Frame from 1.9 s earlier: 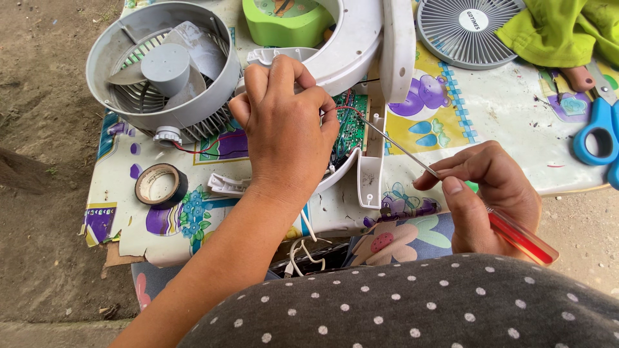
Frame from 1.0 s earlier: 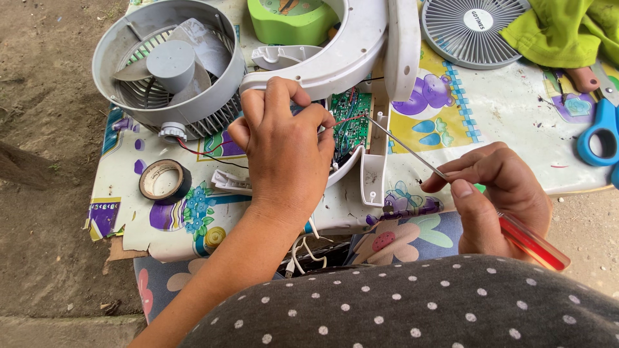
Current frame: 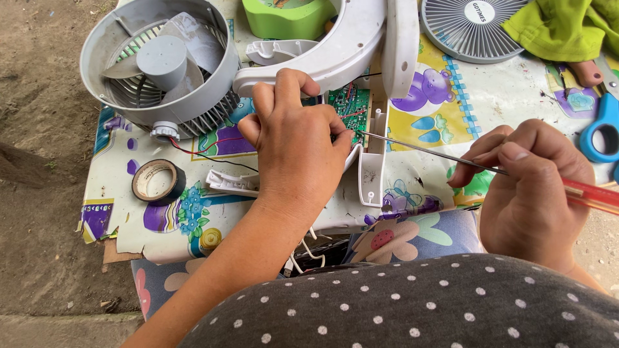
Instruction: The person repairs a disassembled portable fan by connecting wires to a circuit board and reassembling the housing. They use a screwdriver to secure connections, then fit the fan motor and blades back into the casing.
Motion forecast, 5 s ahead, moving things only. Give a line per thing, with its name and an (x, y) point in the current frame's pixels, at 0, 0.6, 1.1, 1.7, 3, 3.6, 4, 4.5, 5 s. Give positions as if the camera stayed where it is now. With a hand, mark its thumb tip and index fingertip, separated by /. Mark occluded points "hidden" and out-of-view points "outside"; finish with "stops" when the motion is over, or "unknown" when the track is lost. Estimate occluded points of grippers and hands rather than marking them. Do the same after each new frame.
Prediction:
red-handled screwdriver: (503, 172) (491, 157) (503, 148) (527, 136) (481, 128) (467, 126) (467, 127) (494, 129) (479, 136)
red and black fan wires: (224, 159) (196, 149) stops
left hand: (345, 140)/(340, 139) (325, 144)/(320, 141) (335, 152)/(327, 147) (335, 150)/(327, 145) (327, 152)/(320, 131) (328, 153)/(321, 130) (329, 155)/(321, 132) (332, 161)/(322, 131) (331, 165)/(323, 128)
right hand: (513, 152)/(501, 181) (507, 135)/(491, 162) (521, 122)/(502, 159) (544, 110)/(521, 147) (497, 100)/(486, 134) (466, 97)/(464, 129) (468, 99)/(465, 137) (519, 99)/(499, 135) (504, 99)/(479, 146)

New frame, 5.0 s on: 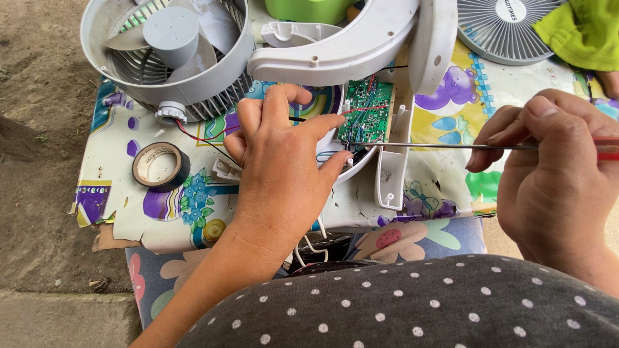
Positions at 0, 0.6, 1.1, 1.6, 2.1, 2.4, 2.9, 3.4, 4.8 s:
red-handled screwdriver: (513, 147) (500, 143) (512, 136) (540, 127) outside (547, 147) (460, 174) stops
white U-shaped housing half with base: (385, 31) (385, 31) (385, 31) (385, 31) (385, 31) (385, 31) (385, 31) (385, 31) (463, 48)
left hand: (347, 165)/(342, 125) (346, 164)/(341, 123) (347, 167)/(342, 126) (341, 155)/(336, 156) (325, 136)/(319, 134) (256, 115)/(235, 136) (156, 151)/(145, 161) (171, 175)/(146, 168) (153, 131)/(97, 62)
right hand: (542, 109)/(509, 157) (532, 106)/(504, 157) (543, 101)/(514, 157) (570, 83)/(527, 138) outside/(587, 132) outside/(614, 91) (500, 152)/(482, 113) (400, 105)/(417, 12) (515, 135)/(532, 68)

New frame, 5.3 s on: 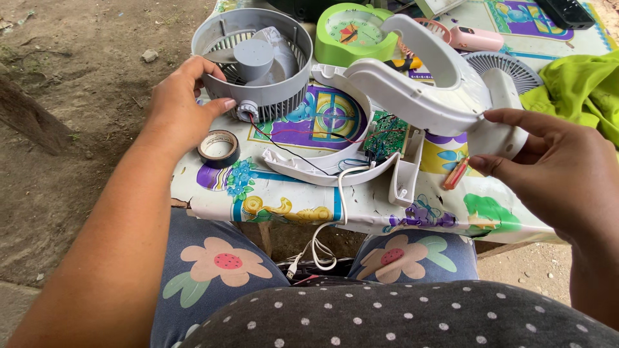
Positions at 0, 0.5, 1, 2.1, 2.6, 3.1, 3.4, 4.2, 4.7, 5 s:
gray fan head with blades: (252, 64) (269, 67) (257, 19) (268, 12) (274, 19) (282, 29) (281, 30) (256, 40) (289, 55) (279, 43)
white U-shaped housing half with base: (457, 95) (450, 99) (452, 113) (386, 113) (396, 105) (391, 115) (391, 115) (420, 81) (480, 64) (504, 71)
left hand: (232, 107)/(218, 78) (256, 115)/(238, 98) (254, 80)/(235, 65) (273, 72)/(250, 59) (277, 79)/(256, 67) (285, 91)/(264, 81) (281, 96)/(259, 82) (262, 98)/(240, 87) (293, 115)/(272, 106) (286, 106)/(263, 97)
right hand: (478, 161)/(488, 118) (474, 163)/(484, 121) (477, 184)/(484, 136) (396, 186)/(402, 135) (406, 187)/(411, 136) (397, 197)/(405, 148) (397, 199)/(397, 141) (460, 158)/(461, 118) (506, 130)/(514, 93) (526, 131)/(533, 99)

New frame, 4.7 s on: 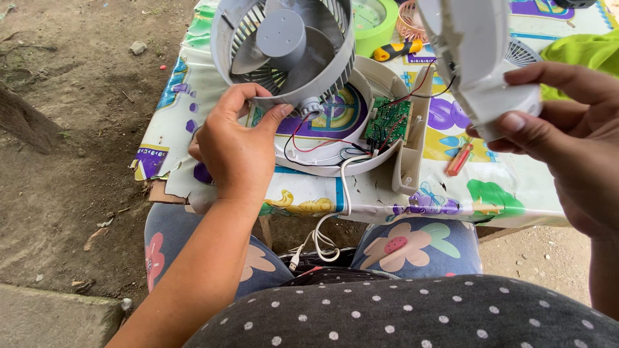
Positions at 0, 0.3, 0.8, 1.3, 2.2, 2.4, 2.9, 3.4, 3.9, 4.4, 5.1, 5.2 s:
gray fan head with blades: (282, 43) (271, 31) (249, 36) (242, 39) (272, 61) (279, 63) (290, 72) stops
white U-shaped housing half with base: (479, 48) (503, 55) (443, 67) (446, 82) (448, 80) (451, 87) stops
red and black fan wires: (314, 153) (314, 153) (314, 153) (314, 153) (314, 153) (314, 153) (303, 169) (301, 169) (326, 153) (342, 152) (346, 152) (348, 151)
left hand: (288, 107)/(267, 98) (280, 97)/(257, 88) (262, 100)/(239, 92) (256, 103)/(232, 94) (272, 118)/(251, 109) (279, 114)/(257, 101) (283, 124)/(261, 108) (267, 125)/(244, 76) (310, 160)/(312, 135) (335, 150)/(337, 144) (325, 154)/(332, 153) (327, 151)/(332, 149)
right hand: (506, 115)/(514, 77) (527, 116)/(533, 83) (466, 145)/(477, 108) (450, 151)/(464, 118) (424, 120)/(426, 102) (356, 174)/(356, 142) (326, 175)/(315, 157) (308, 171)/(303, 161) (351, 167)/(337, 150) (362, 145)/(349, 137) (366, 149)/(357, 141) (360, 147)/(353, 138)

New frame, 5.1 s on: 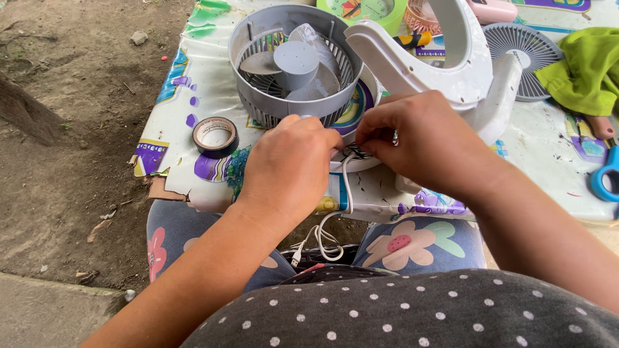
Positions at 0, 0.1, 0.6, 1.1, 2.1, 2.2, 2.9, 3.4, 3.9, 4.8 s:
white U-shaped housing half with base: (461, 79) (461, 79) (461, 79) (461, 79) (454, 85) (456, 84) (406, 98) (391, 105) (388, 105) (384, 119)
red and black fan wires: (348, 151) (350, 149) (344, 158) (337, 157) (319, 162) stops
left hand: (327, 151)/(335, 150) (330, 148)/(335, 146) (344, 170)/(339, 166) (268, 147)/(274, 136) (225, 123)/(230, 112) (229, 123)/(234, 113) (232, 121)/(238, 111) (228, 125)/(232, 108) (236, 134)/(244, 114) (285, 161)/(267, 124)
right hand: (370, 147)/(361, 138) (364, 144)/(357, 134) (371, 158)/(349, 150) (366, 148)/(348, 142) (435, 132)/(448, 71) (435, 131)/(445, 72) (396, 161)/(374, 106) (396, 159)/(352, 118) (387, 163)/(349, 122) (338, 105)/(322, 73)

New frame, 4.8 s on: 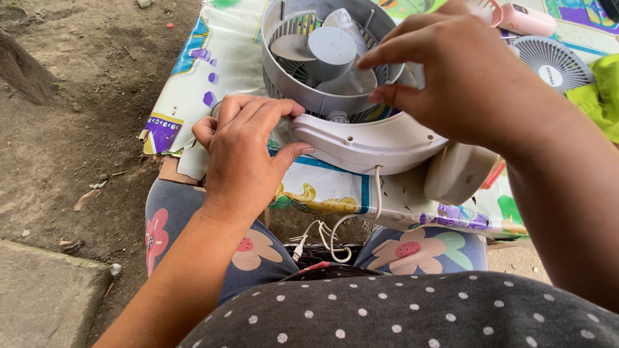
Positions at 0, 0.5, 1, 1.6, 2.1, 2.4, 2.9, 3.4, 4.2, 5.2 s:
gray fan head with blades: (332, 56) (334, 53) (331, 58) (329, 65) (333, 63) (337, 60) (338, 65) (339, 70) (345, 57) (336, 68)
white U-shaped housing half with base: (426, 121) (424, 125) (445, 106) (465, 95) (469, 98) (467, 96) (466, 98) (462, 105) (462, 96) (532, 60)
left hand: (309, 153)/(298, 112) (313, 145)/(302, 109) (313, 125)/(302, 90) (281, 65)/(285, 73) (278, 58)/(289, 54) (278, 49)/(281, 43) (283, 55)/(288, 49) (283, 61)/(290, 50) (274, 61)/(267, 17) (281, 54)/(288, 40)
right hand: (376, 101)/(365, 66) (373, 98)/(356, 84) (408, 166)/(394, 110) (422, 147)/(436, 81) (423, 147)/(437, 78) (423, 148)/(437, 79) (422, 149)/(436, 78) (423, 164)/(409, 104) (423, 150)/(422, 81) (497, 94)/(526, 29)

